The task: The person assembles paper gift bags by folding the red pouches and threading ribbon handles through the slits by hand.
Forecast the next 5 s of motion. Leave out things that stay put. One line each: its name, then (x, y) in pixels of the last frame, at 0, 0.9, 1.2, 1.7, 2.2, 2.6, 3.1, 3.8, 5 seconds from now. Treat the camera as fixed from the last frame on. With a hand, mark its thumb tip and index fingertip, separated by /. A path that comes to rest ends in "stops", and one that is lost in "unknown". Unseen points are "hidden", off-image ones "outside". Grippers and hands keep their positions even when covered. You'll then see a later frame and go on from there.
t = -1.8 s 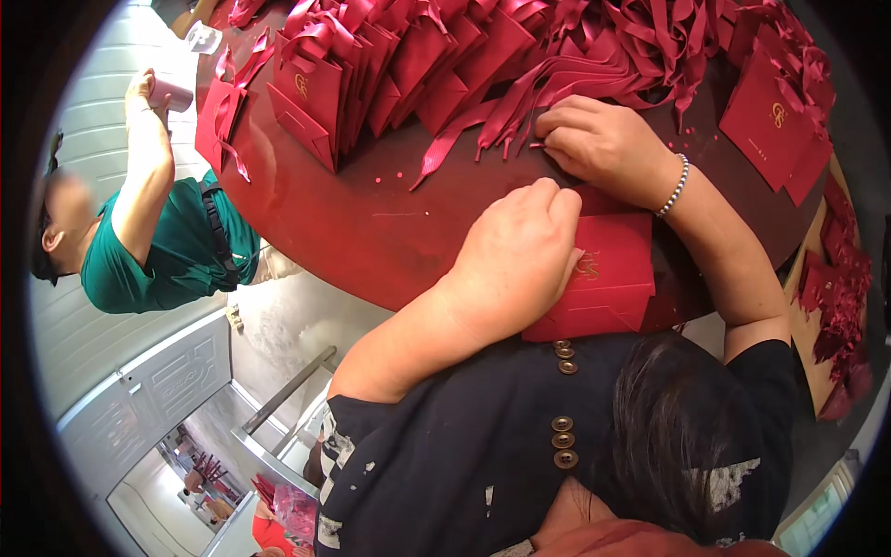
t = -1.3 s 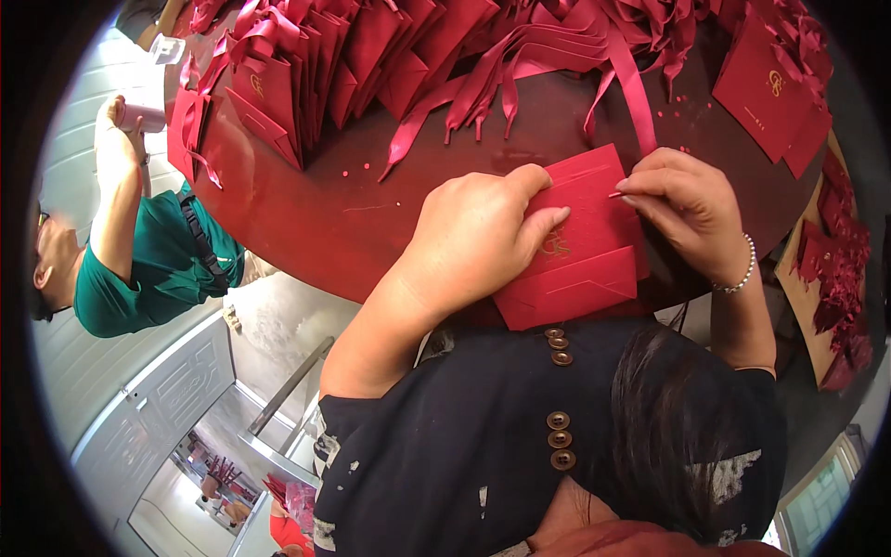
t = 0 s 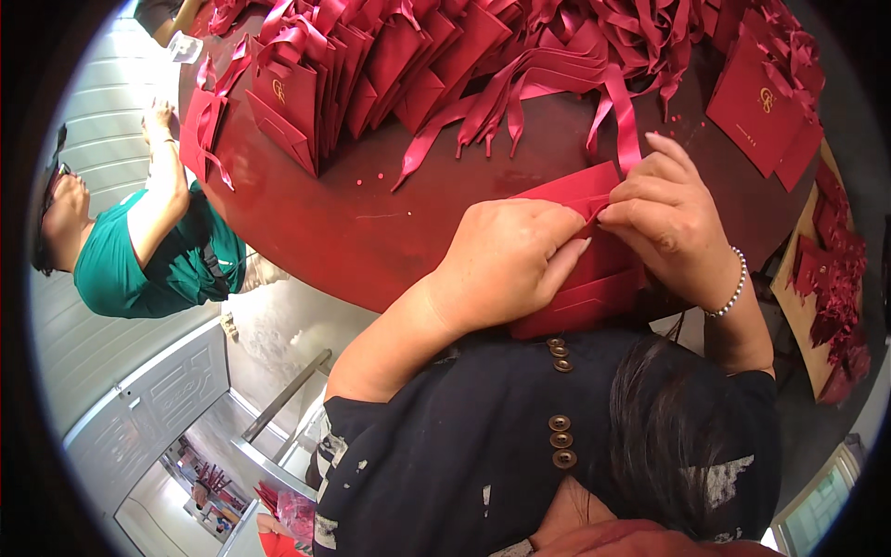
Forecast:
red paper gift bag with gold logo: (592, 262) (611, 279) (613, 275) (595, 273) (577, 258) (561, 263) (566, 251) (547, 279) (564, 264)
red satin ribbon handle: (622, 118) (618, 117) (616, 113) (597, 180) (595, 174) (627, 192) (631, 159) (548, 177) (543, 159)
left hand: (574, 245)/(571, 229) (595, 294)/(594, 284) (598, 278)/(587, 274) (579, 263)/(572, 244) (562, 258)/(557, 213) (520, 262)/(507, 226) (503, 248)/(497, 235) (516, 256)/(513, 231) (541, 242)/(523, 216)
right hand: (611, 225)/(616, 212) (632, 266)/(631, 255) (605, 209)/(611, 201) (622, 127)/(636, 174) (684, 113)/(668, 71) (738, 119)/(715, 101) (767, 112)/(750, 80) (557, 239)/(561, 229) (569, 196)/(556, 181)

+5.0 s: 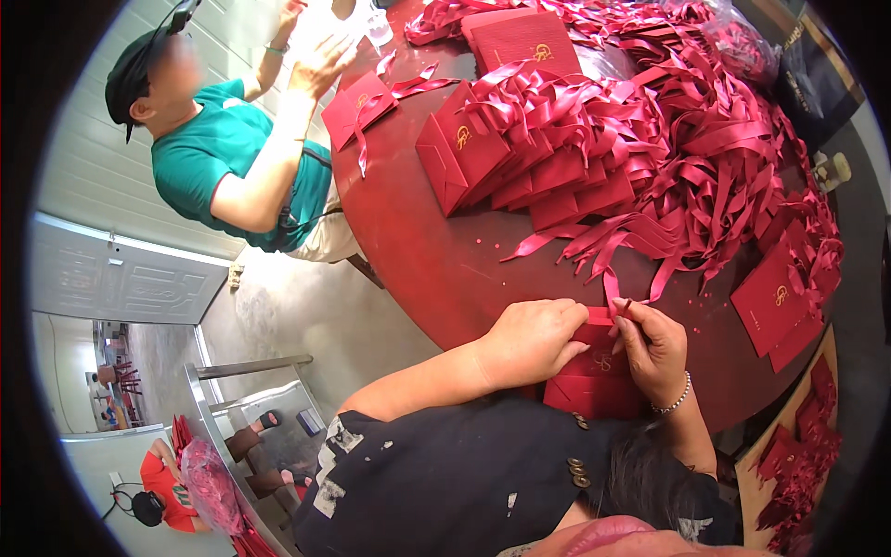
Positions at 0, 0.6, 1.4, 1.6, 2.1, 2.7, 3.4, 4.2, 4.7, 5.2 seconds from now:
red paper gift bag with gold logo: (593, 368) (598, 365) (590, 365) (587, 366) (584, 367) (584, 367) (586, 368) (576, 375) (580, 373) (584, 370)
red satin ribbon handle: (613, 290) (613, 292) (617, 307) (615, 307) (638, 308) (639, 311) (641, 313) (642, 328) (648, 329) (618, 302)
left hand: (583, 347)/(579, 323) (578, 348)/(577, 320) (561, 327)/(567, 322) (564, 326)/(567, 323) (563, 320)/(567, 321) (563, 320)/(566, 323) (567, 321)/(569, 322) (573, 330)/(577, 323) (575, 337)/(574, 334) (579, 336)/(588, 324)
right hand: (618, 321)/(614, 308) (602, 338)/(598, 319) (608, 334)/(604, 321) (603, 341)/(602, 333) (600, 341)/(603, 336) (600, 334)/(599, 329) (593, 338)/(592, 331) (594, 346)/(590, 337) (599, 351)/(597, 342) (592, 343)/(597, 337)

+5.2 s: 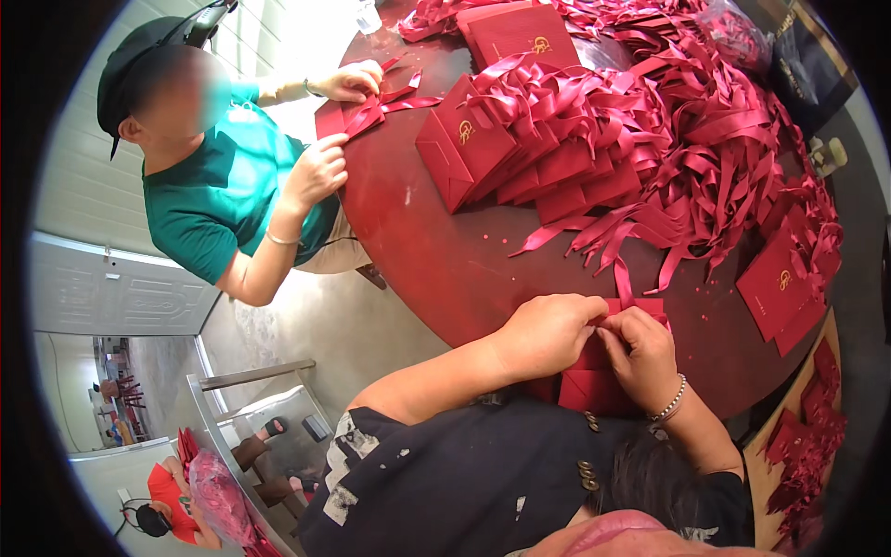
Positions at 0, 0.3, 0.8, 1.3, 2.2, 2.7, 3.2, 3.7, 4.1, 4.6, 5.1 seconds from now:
red paper gift bag with gold logo: (596, 362) (604, 367) (595, 354) (602, 352) (581, 367) (599, 365) (616, 386) (610, 384) (611, 367) (745, 334) (613, 335)
red satin ribbon handle: (626, 292) (630, 298) (650, 308) (650, 295) (652, 315) (625, 277) (615, 361) (606, 353) (615, 337) (757, 314) (586, 275)
left hand: (589, 329)/(597, 316) (590, 332)/(602, 315) (590, 318)/(588, 305) (586, 308)/(591, 297) (581, 322)/(586, 312) (587, 333)/(596, 317) (588, 356)/(598, 351) (583, 353)/(598, 343) (575, 339)/(583, 320) (609, 300)/(622, 241) (571, 285)/(574, 260)
right hand: (602, 335)/(608, 328) (606, 343)/(610, 336) (607, 333)/(608, 331) (617, 325)/(619, 321) (601, 335)/(601, 330) (613, 329)/(614, 317) (607, 346)/(605, 344) (617, 298)/(617, 302) (684, 258)/(676, 280) (766, 354)/(779, 342) (660, 317)/(661, 302)

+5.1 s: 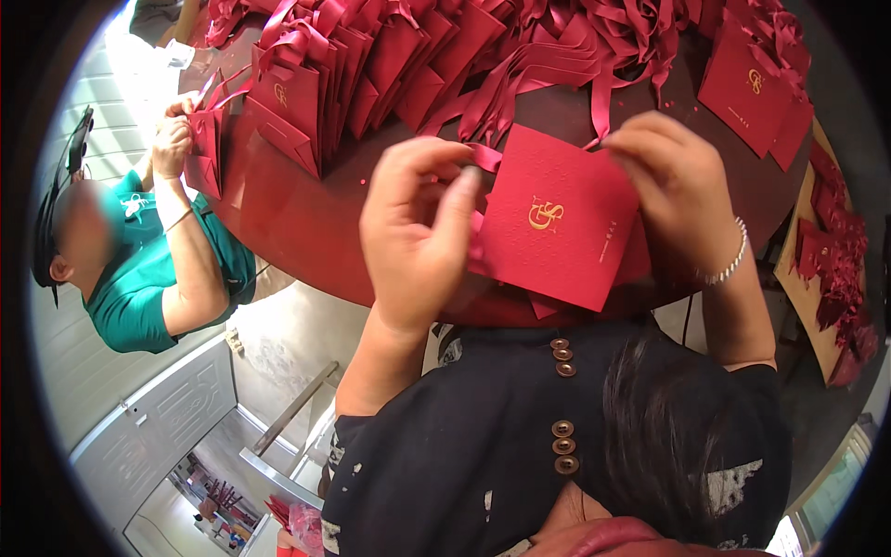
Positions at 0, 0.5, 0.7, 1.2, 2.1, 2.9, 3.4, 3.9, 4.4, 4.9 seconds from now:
red paper gift bag with gold logo: (557, 217) (552, 220) (530, 233) (540, 246) (549, 259) (570, 262) (599, 256) (593, 259) (545, 258) (543, 268)
red satin ribbon handle: (482, 160) (459, 159) (487, 141) (500, 135) (499, 137) (523, 147) (535, 142) (550, 142) (474, 183) (474, 191)
red satin ribbon handle: (601, 100) (599, 83) (594, 107) (586, 106) (585, 95) (595, 90) (602, 77) (611, 208) (602, 203) (603, 206)
left hand: (470, 182)/(455, 151) (512, 214)/(495, 171) (511, 186)/(500, 157) (528, 196)/(520, 174) (533, 201)/(535, 181) (550, 216)/(558, 194) (564, 236)/(575, 228) (569, 238)/(577, 220) (462, 224)/(454, 194) (492, 250)/(476, 216)
right hand: (613, 168)/(604, 150) (600, 140)/(596, 130) (590, 176)/(586, 167) (565, 191)/(561, 179) (561, 210)/(560, 199) (579, 208)/(589, 189) (586, 201)/(595, 186) (543, 104)/(549, 93) (644, 158)/(646, 155) (641, 113)/(638, 115)

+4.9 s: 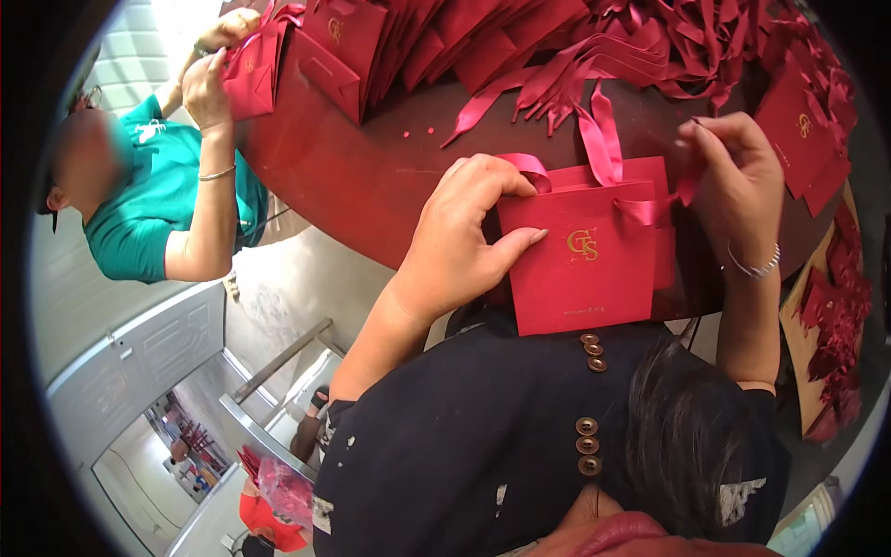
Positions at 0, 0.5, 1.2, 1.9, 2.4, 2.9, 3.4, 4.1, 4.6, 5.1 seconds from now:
red paper gift bag with gold logo: (582, 258) (569, 251) (577, 262) (573, 261) (573, 265) (563, 277) (590, 281) (595, 270) (588, 282) (593, 250)
red satin ribbon handle: (526, 167) (498, 155) (528, 156) (526, 152) (527, 153) (538, 146) (549, 150) (565, 155) (560, 147) (614, 142)
red satin ribbon handle: (647, 209) (664, 187) (594, 144) (592, 141) (594, 137) (618, 139) (587, 192) (601, 230) (579, 240) (597, 207)
left hand: (533, 230)/(525, 192) (532, 226)/(508, 198) (533, 199)/(537, 202) (537, 195)/(538, 201) (542, 205)/(539, 198) (532, 222)/(535, 202) (543, 233)/(548, 214) (553, 236)/(562, 221) (544, 240)/(554, 228) (551, 224)/(545, 201)
right hand: (701, 129)/(697, 130) (819, 170)/(820, 161) (592, 218)/(583, 204) (581, 220)/(574, 207) (579, 217)/(568, 204) (565, 230)/(562, 219) (567, 228)/(583, 211) (583, 227)/(590, 223) (570, 220)/(573, 212) (671, 89)/(663, 117)

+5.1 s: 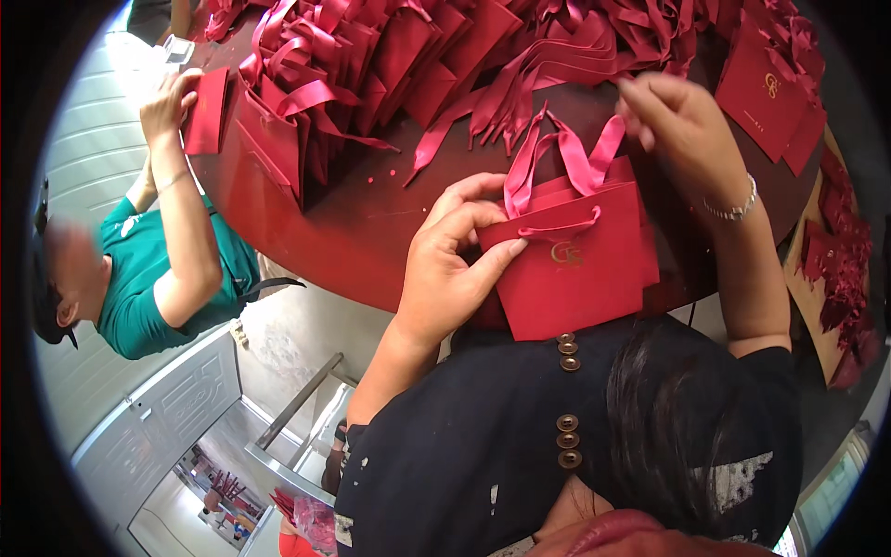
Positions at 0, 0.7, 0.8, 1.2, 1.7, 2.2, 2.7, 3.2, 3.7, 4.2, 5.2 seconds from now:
red paper gift bag with gold logo: (568, 265) (593, 250) (595, 250) (701, 138) (758, 115) stops
red paper gift bag with gold logo: (643, 237) (643, 237) (643, 237) (643, 237) (597, 243) (577, 245) (560, 241) (548, 249) (571, 254) (559, 249) (566, 243)
red satin ribbon handle: (571, 153) (538, 161) (545, 153) hidden hidden hidden hidden hidden hidden hidden hidden
red satin ribbon handle: (560, 228) (577, 216) (575, 218) (711, 80) (781, 81) stops
red satin ribbon handle: hidden hidden hidden hidden hidden hidden hidden hidden (506, 104) (572, 109) (617, 102)
left hand: (521, 248)/(511, 227) (529, 255)/(524, 237) (525, 246)/(520, 231) (537, 214)/(518, 134) (541, 243)/(537, 186) (530, 236)/(515, 187) (522, 249)/(492, 182) (515, 199)/(509, 171) (559, 219)/(536, 190) (544, 216)/(525, 186) (544, 198)/(538, 186)
right hand: (621, 86)/(618, 117) (624, 133)/(631, 152) (642, 123)/(638, 143) (738, 184)/(739, 167) (682, 215)/(686, 175) (631, 239)/(625, 210) (582, 211)/(557, 164) (586, 193)/(581, 172) (528, 131)/(517, 117) (584, 137)/(583, 131) (588, 197)/(576, 183)

